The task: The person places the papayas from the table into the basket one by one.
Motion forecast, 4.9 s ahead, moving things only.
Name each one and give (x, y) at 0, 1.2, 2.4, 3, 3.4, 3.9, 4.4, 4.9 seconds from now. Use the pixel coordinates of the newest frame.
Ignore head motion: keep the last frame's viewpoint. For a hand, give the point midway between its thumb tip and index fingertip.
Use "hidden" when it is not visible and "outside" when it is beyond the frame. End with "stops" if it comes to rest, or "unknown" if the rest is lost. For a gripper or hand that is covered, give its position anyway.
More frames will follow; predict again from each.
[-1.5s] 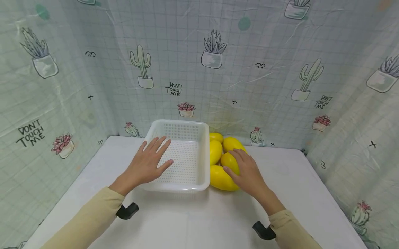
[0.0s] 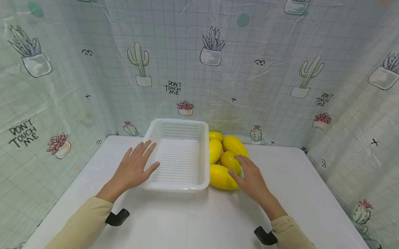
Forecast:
right hand: (231, 165) (231, 167) (230, 170) (230, 172) (230, 173) (229, 174) (227, 175) (223, 177)

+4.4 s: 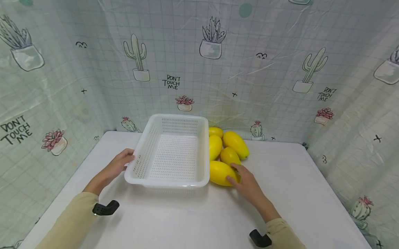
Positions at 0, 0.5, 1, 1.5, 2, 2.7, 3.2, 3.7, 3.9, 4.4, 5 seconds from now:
yellow papaya: (222, 174) (222, 174) (221, 174) (221, 175) (221, 173) (225, 169) (228, 166) (229, 163) (229, 161) (227, 159) (223, 158)
right hand: (227, 172) (224, 174) (221, 175) (221, 176) (222, 174) (227, 169) (230, 167) (231, 164) (231, 162) (229, 160) (226, 159)

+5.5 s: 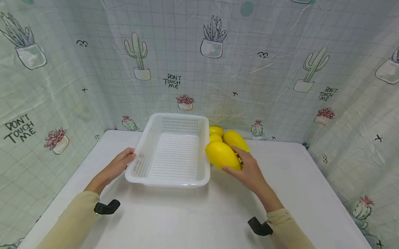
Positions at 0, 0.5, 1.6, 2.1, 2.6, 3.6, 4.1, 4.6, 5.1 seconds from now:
yellow papaya: (223, 157) (220, 155) (211, 153) (208, 153) (204, 153) (196, 155) (192, 157) (177, 171) (177, 171)
right hand: (226, 158) (223, 156) (214, 154) (210, 154) (206, 154) (197, 156) (193, 157) (194, 161) (198, 160)

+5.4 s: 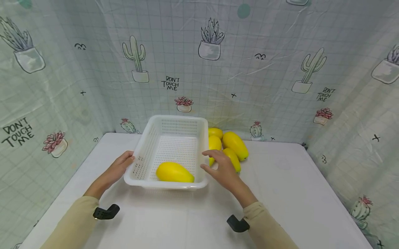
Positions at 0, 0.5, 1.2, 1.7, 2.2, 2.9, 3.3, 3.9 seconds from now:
right hand: (200, 161) (205, 159) (210, 159) (215, 158) (218, 158) (220, 158) (223, 158) (225, 159)

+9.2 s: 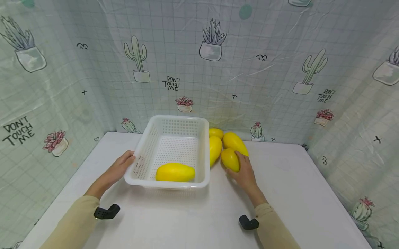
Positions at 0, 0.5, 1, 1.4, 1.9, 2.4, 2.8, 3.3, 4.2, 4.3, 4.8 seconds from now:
yellow papaya: (231, 160) (229, 159) (229, 158) (229, 158) (228, 156) (226, 155) (224, 153) (223, 152) (218, 152) stops
right hand: (230, 161) (229, 159) (229, 158) (229, 157) (228, 156) (226, 154) (225, 153) (222, 152) (218, 153) stops

